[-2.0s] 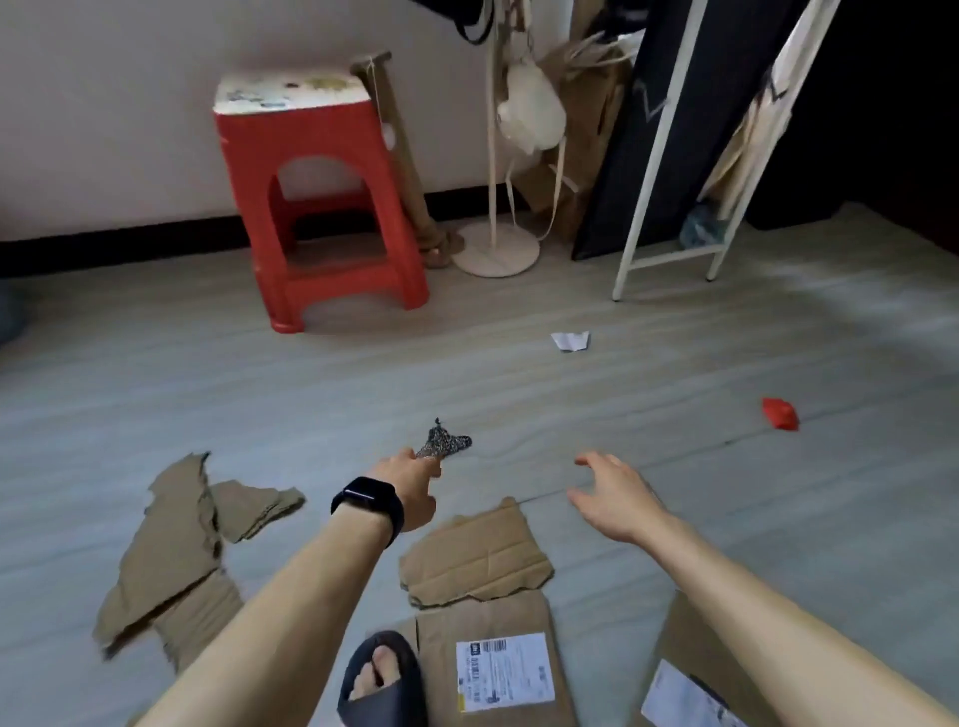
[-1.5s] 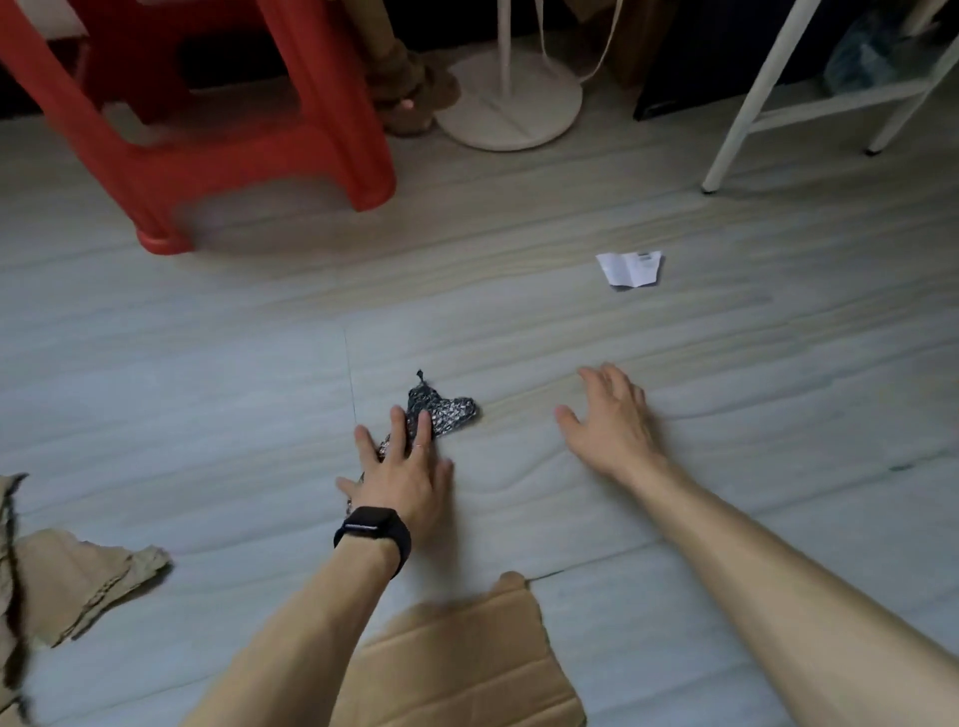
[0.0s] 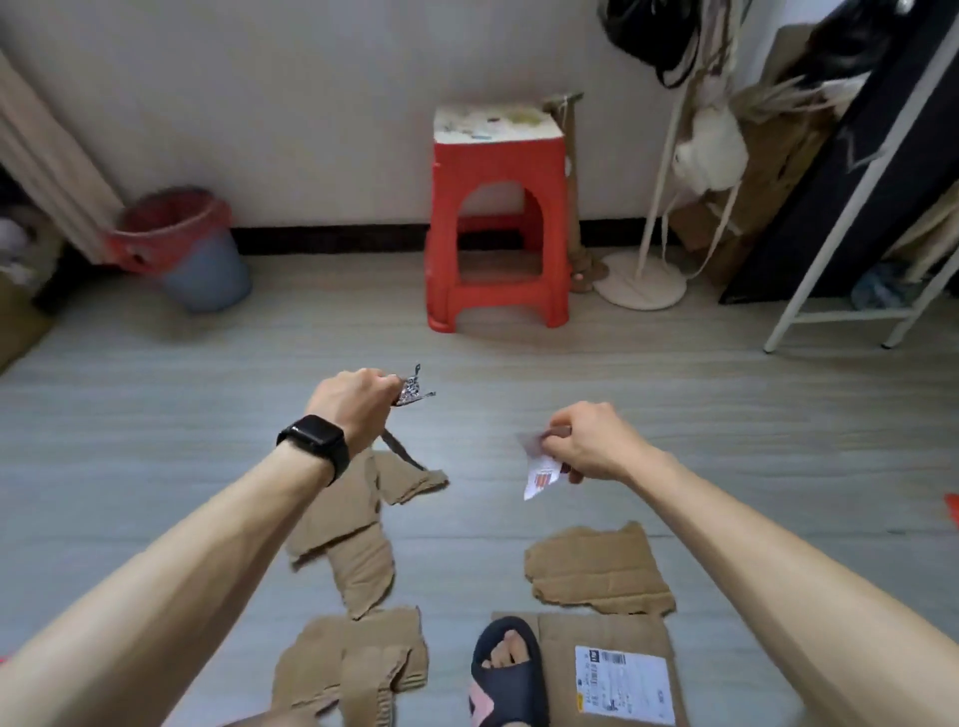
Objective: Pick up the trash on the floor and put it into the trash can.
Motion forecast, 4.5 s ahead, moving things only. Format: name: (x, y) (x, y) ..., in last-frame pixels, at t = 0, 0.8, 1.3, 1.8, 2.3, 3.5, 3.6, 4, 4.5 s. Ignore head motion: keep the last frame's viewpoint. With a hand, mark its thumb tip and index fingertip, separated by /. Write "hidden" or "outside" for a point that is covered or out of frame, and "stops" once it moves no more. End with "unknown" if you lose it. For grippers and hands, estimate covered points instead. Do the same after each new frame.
black and silver patterned wrapper: (406, 393) outside outside stops
white paper scrap: (539, 466) outside hidden hidden hidden hidden hidden hidden hidden
red plastic scrap: (953, 508) (953, 508) (953, 508) (953, 508) (953, 508) (852, 478) (827, 483) (723, 529) (335, 470)
left hand: (370, 395)/(385, 397) outside (193, 484)/(226, 461) (733, 484)/(746, 477) (743, 521)/(747, 515) (749, 533)/(749, 482) (745, 528)/(744, 481) (622, 521)/(631, 497) (182, 493)/(197, 437)
right hand: (553, 442)/(555, 457) outside (293, 480)/(281, 445) (899, 570)/(881, 534) (868, 607)/(865, 585) (825, 514)/(836, 497) (803, 527)/(810, 503) (718, 546)/(707, 540) (353, 457)/(356, 473)

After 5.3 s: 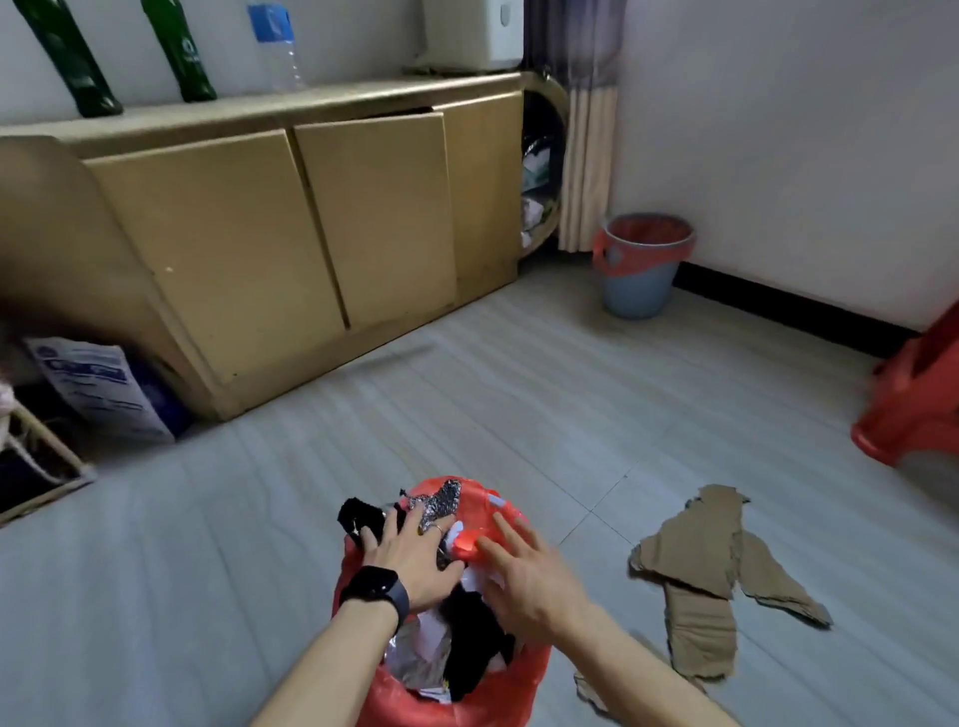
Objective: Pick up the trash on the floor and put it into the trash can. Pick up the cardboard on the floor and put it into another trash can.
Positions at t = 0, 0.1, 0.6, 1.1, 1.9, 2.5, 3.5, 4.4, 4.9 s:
red plastic scrap: (466, 544) (467, 554) (490, 559) (490, 559) (490, 559) (490, 559) hidden hidden hidden
folded cardboard with shipping label: outside outside outside outside outside outside (899, 573) outside (882, 98)
small torn corrugated cardboard piece: outside outside outside outside outside outside (761, 442) outside outside
left hand: (460, 560)/(450, 510) (458, 567)/(450, 517) (466, 541)/(471, 519) (650, 567)/(652, 555) outside/(668, 707) outside/(721, 697) (773, 404)/(752, 400) outside outside
right hand: (483, 578)/(473, 547) (475, 588)/(480, 570) (528, 579)/(528, 547) (801, 634)/(804, 603) outside outside outside outside outside

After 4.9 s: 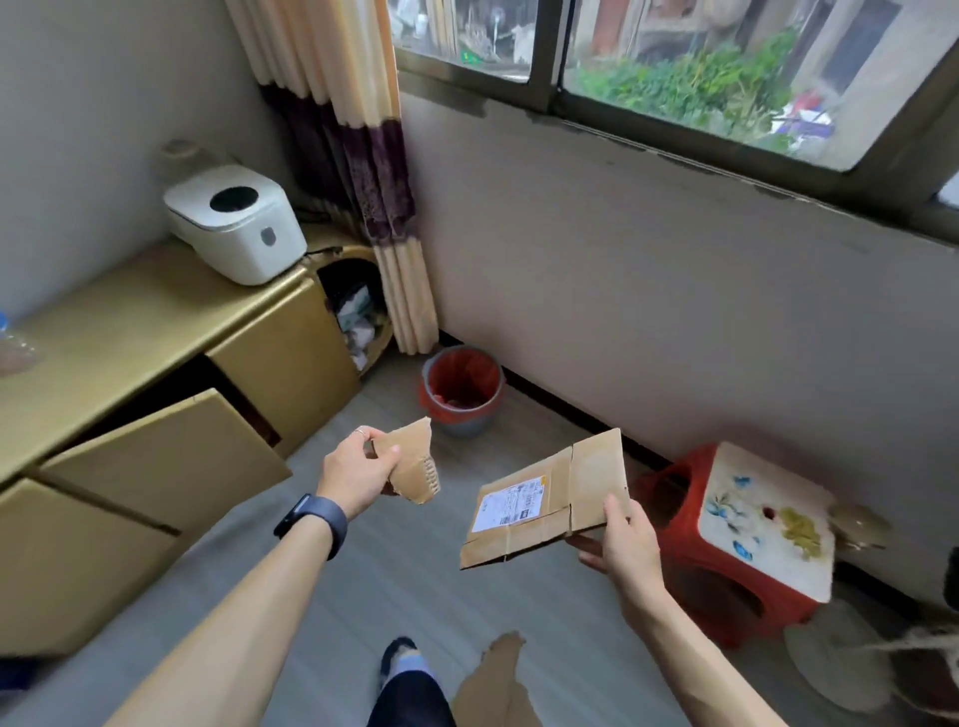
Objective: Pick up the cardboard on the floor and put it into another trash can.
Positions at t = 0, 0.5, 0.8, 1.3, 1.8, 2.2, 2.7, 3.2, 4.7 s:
folded cardboard with shipping label: (545, 499) (506, 398) (495, 383) (470, 387) stops
small torn corrugated cardboard piece: (411, 460) (383, 339) (398, 311) (420, 319) (440, 340) (450, 339) hidden hidden hidden
long jagged cardboard piece: (489, 682) (489, 682) (489, 682) (489, 682) (489, 682) (489, 682) (489, 682) (489, 682) (493, 598)
torn cardboard with black print: outside outside outside outside outside outside outside outside (500, 664)
left hand: (398, 449)/(391, 447) (373, 338)/(372, 339) (386, 316)/(387, 317) (412, 320)/(413, 322) (432, 340)/(433, 342) (450, 369)/(451, 372) (468, 452)/(469, 456) (463, 612)/(467, 611) (501, 591)/(499, 589)
right hand: (608, 501)/(594, 504) (512, 375)/(506, 376) (491, 354)/(491, 355) (461, 365)/(469, 366) (456, 390)/(461, 387) (462, 388)/(467, 386) (459, 503)/(470, 508) (452, 692)/(465, 702) (503, 674)/(493, 692)

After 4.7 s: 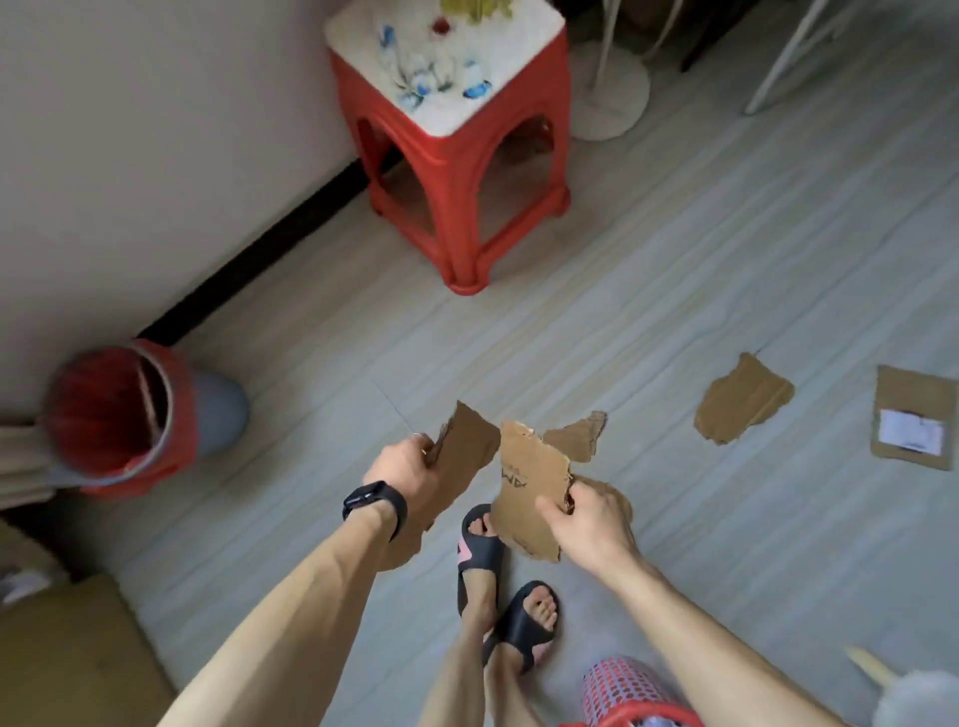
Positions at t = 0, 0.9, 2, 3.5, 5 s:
long jagged cardboard piece: (445, 472) (82, 546) (83, 454) stops
torn cardboard with black print: (529, 489) (143, 496) outside stops
small triangular cardboard piece: (577, 436) (577, 436) (577, 436) (577, 436) (467, 403)
ribbed cardboard strip: (611, 499) (611, 499) (611, 499) (611, 499) (583, 466)
left hand: (437, 462)/(434, 461) outside outside (557, 482)/(557, 469) (469, 420)/(447, 417)
right hand: (542, 494)/(561, 519) (120, 515)/(153, 531) outside/(23, 481) (665, 562)/(684, 547) (607, 457)/(615, 459)

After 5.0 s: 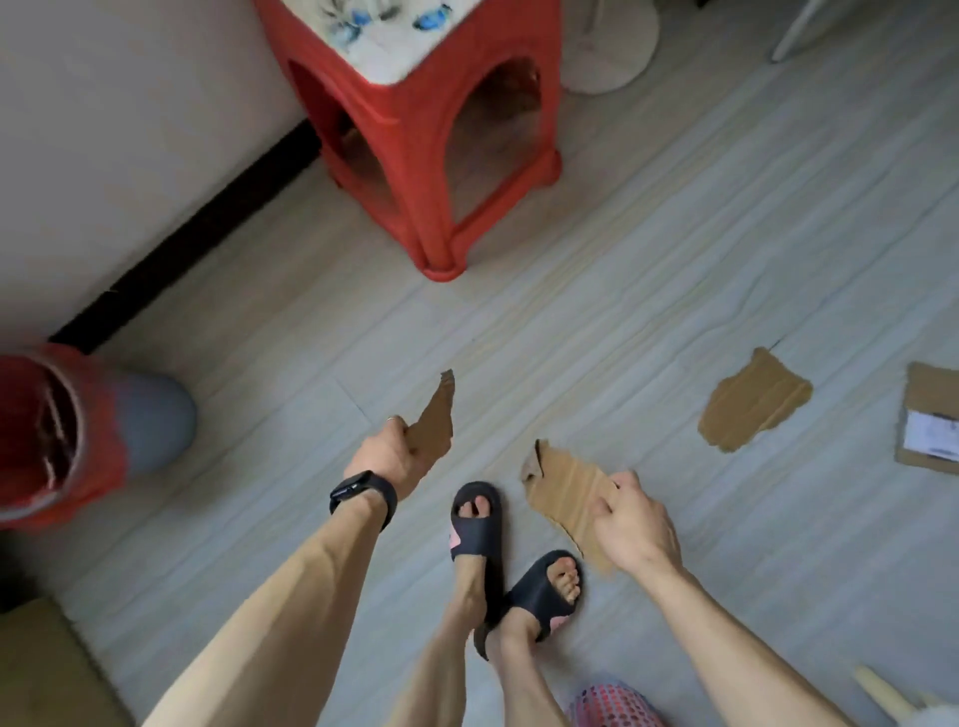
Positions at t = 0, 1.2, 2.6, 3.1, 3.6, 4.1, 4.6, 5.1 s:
small triangular cardboard piece: (432, 424) outside outside hidden hidden hidden hidden hidden
ribbed cardboard strip: (571, 499) outside outside outside outside hidden hidden hidden
left hand: (432, 449)/(406, 444) outside outside outside (275, 493)/(294, 463) (848, 374)/(829, 352) outside/(949, 255) (924, 349)/(868, 300)
right hand: (600, 494)/(611, 496) outside outside outside (394, 525)/(387, 506) outside outside outside

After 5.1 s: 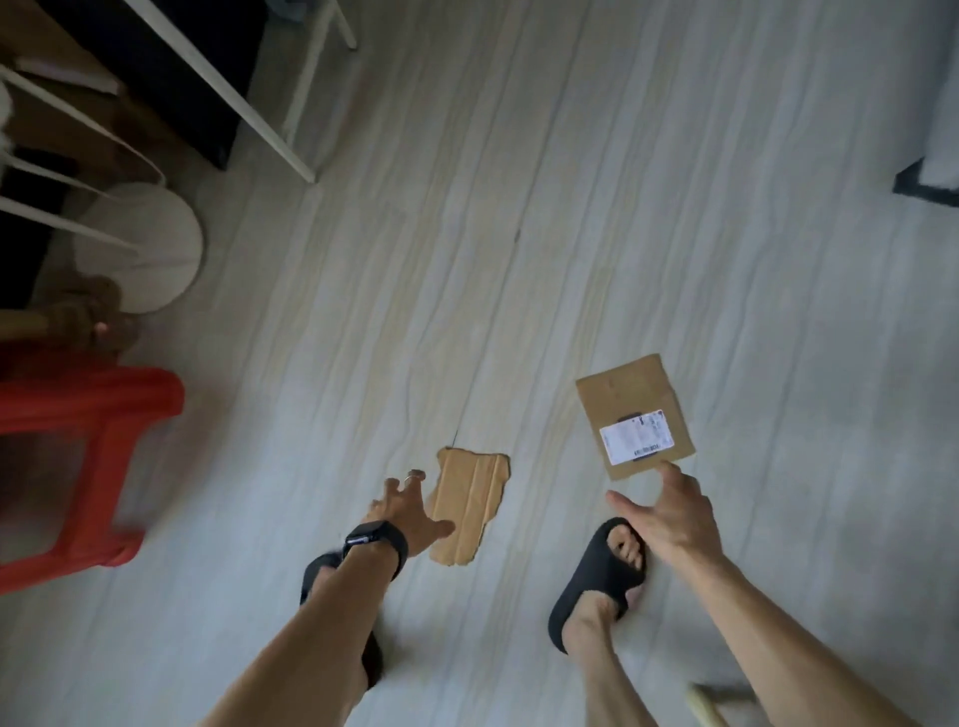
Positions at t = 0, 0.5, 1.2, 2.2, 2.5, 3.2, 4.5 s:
wide creased cardboard piece: (468, 502) (485, 490) (346, 492) hidden hidden hidden outside
flat rectangular cardboard with label: (634, 415) (637, 413) (487, 482) outside outside outside outside
left hand: (455, 521)/(421, 473) (509, 483)/(462, 455) (290, 481)/(295, 478) unknown
right hand: (609, 493)/(652, 468) (621, 444)/(681, 420) (509, 516)/(532, 541) unknown

